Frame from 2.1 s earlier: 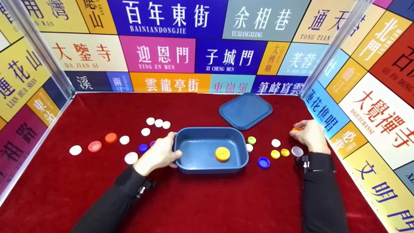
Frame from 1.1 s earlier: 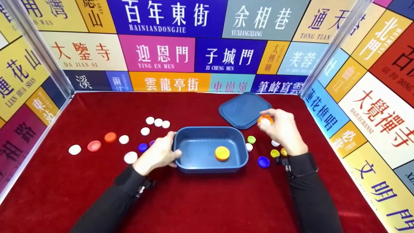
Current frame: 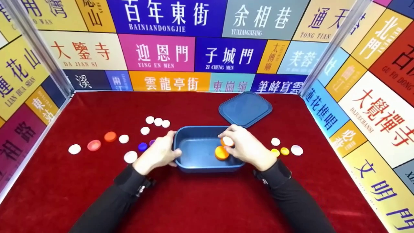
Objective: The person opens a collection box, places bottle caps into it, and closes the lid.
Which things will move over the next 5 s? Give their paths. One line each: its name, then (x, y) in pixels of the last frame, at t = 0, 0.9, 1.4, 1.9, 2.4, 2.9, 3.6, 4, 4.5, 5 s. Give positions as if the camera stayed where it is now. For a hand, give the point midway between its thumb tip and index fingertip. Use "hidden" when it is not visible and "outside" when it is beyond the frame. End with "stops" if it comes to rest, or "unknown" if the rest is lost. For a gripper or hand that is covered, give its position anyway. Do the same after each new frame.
green bottle cap: (251, 139) (251, 139) (251, 139) (251, 139) (251, 139) (251, 139) (251, 139) (252, 139) (253, 138) (250, 129)
right hand: (226, 140) (227, 138) (230, 134) (243, 124) (252, 125) (255, 133) (252, 138) (253, 139) (253, 137) (250, 127)

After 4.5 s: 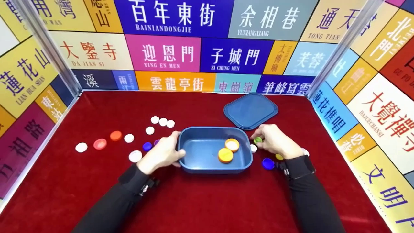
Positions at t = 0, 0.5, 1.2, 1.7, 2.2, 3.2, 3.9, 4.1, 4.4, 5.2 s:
green bottle cap: (257, 140) (255, 131) (234, 145) (231, 153) stops
right hand: (258, 139) (254, 129) (234, 145) (231, 153) (232, 150) (249, 132) (266, 129) (269, 130) (273, 133) (278, 139)

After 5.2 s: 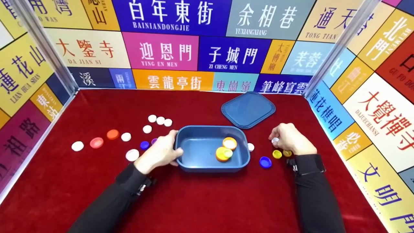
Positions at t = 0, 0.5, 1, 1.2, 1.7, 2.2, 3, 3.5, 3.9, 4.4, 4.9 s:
white bottle cap: (276, 141) (269, 134) (253, 130) (242, 136) (220, 154) (216, 163) stops
right hand: (275, 137) (269, 130) (253, 127) (241, 133) (221, 154) (220, 153) (241, 132) (264, 124) (273, 129) (288, 138) (297, 143)

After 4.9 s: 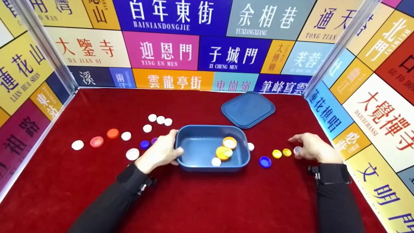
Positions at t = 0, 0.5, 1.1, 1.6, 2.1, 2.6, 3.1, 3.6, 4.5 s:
translucent bottle cap: (298, 151) (295, 148) (281, 136) (251, 133) (213, 148) (206, 157) stops
right hand: (296, 143) (293, 143) (279, 132) (249, 131) (212, 147) (208, 153) (213, 146) (222, 138) (251, 134)

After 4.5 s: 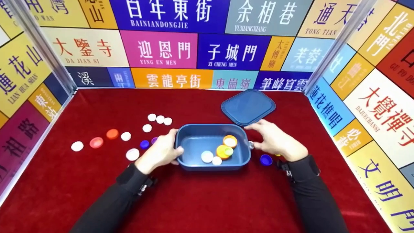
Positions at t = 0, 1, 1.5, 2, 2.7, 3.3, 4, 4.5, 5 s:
white bottle cap: (251, 145) (252, 143) (254, 137) (248, 131) (222, 139) (215, 149) stops
right hand: (252, 132) (256, 144) (255, 136) (248, 130) (221, 141) (216, 147) (218, 145) (223, 141) (236, 135)

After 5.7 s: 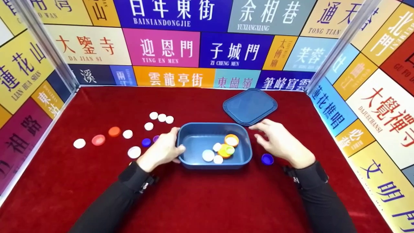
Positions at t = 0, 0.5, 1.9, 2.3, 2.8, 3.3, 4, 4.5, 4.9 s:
yellow bottle cap: hidden hidden (285, 147) (284, 143) (277, 137) (262, 134) (241, 147) (237, 155) (237, 155)
right hand: (256, 130) (270, 135) (285, 146) (283, 142) (277, 135) (262, 133) (241, 147) (242, 146) (246, 143)

